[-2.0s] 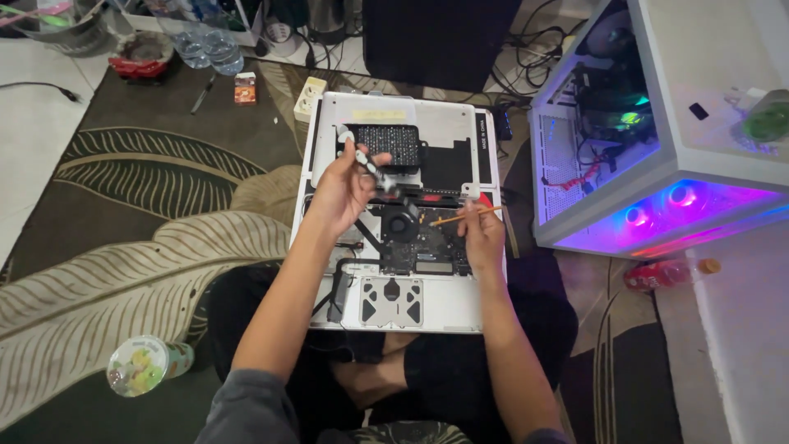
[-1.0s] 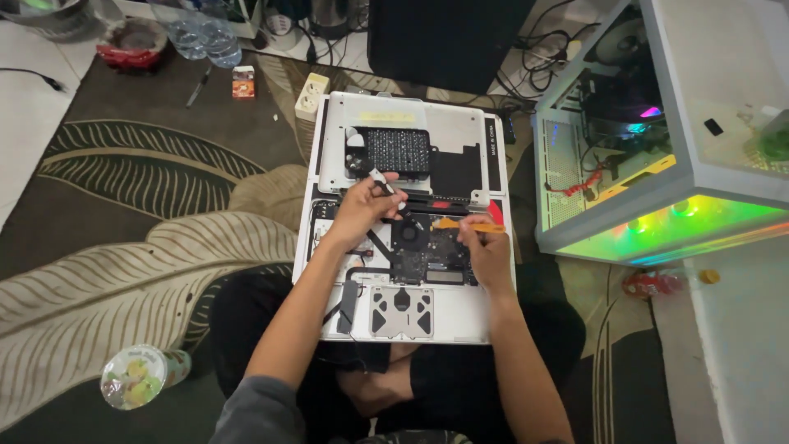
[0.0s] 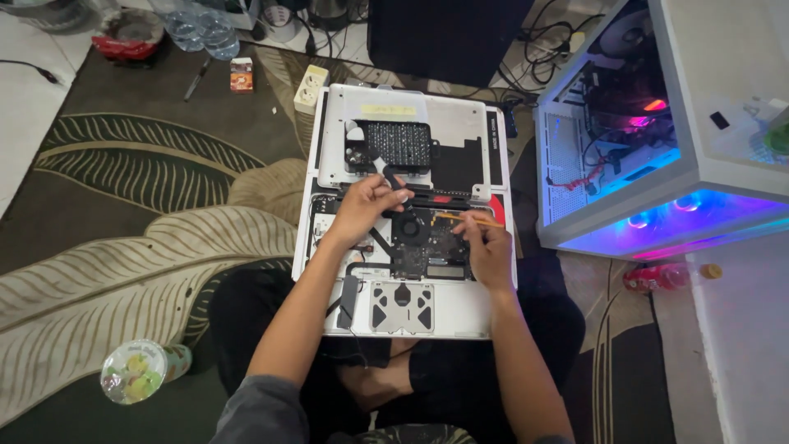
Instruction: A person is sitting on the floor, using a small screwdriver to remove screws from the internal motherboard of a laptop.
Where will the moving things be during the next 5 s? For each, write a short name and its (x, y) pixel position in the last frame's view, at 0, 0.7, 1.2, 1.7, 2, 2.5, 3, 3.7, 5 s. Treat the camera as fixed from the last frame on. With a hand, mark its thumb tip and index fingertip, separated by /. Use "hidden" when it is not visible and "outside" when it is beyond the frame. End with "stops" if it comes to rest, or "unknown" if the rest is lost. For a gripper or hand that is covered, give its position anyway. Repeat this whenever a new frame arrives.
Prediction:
small orange-handled brush: (470, 220) (466, 226) (466, 223) (462, 232) (461, 232) (460, 233) (455, 242) (458, 235) (463, 229)
left hand: (405, 193)/(405, 182) (408, 202)/(406, 193) (410, 205)/(408, 199) (409, 205)/(408, 199) (408, 205)/(408, 200) (409, 206)/(408, 201) (409, 205)/(407, 200) (409, 205)/(408, 199) (406, 198)/(405, 192)
right hand: (468, 219)/(459, 218) (464, 220)/(455, 227) (460, 222)/(452, 225) (459, 225)/(450, 239) (459, 226)/(449, 239) (454, 230)/(445, 241) (452, 232)/(446, 251) (459, 224)/(449, 239) (455, 226)/(449, 237)

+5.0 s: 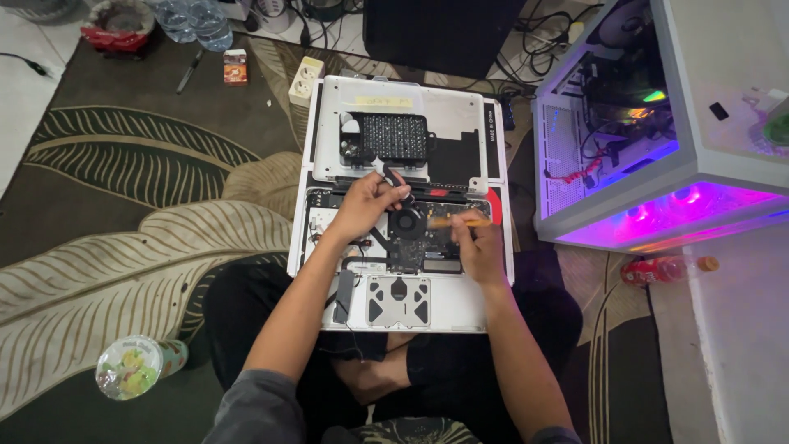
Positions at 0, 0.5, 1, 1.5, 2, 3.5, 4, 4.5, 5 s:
black and silver laptop heatsink: (392, 180) (409, 170) stops
left hand: (404, 192)/(403, 186) (421, 180)/(419, 176) stops
right hand: (453, 220)/(447, 231) (458, 215)/(452, 230) (456, 216)/(452, 226) (452, 221)/(451, 230) (461, 216)/(453, 232) (465, 211)/(462, 218) (459, 213)/(453, 231) stops

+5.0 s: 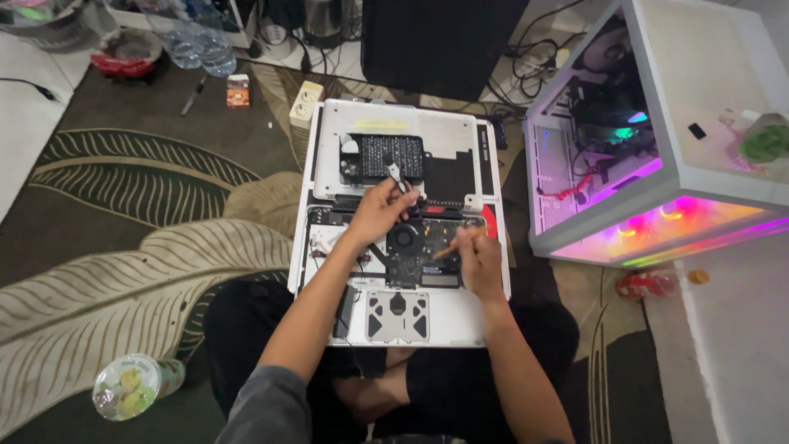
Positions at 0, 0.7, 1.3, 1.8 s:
black and silver laptop heatsink: (403, 186) (400, 183) (393, 178) (382, 172)
left hand: (414, 196)/(411, 196) (412, 192)/(410, 193) (405, 184)/(404, 185) (391, 174)/(392, 179)

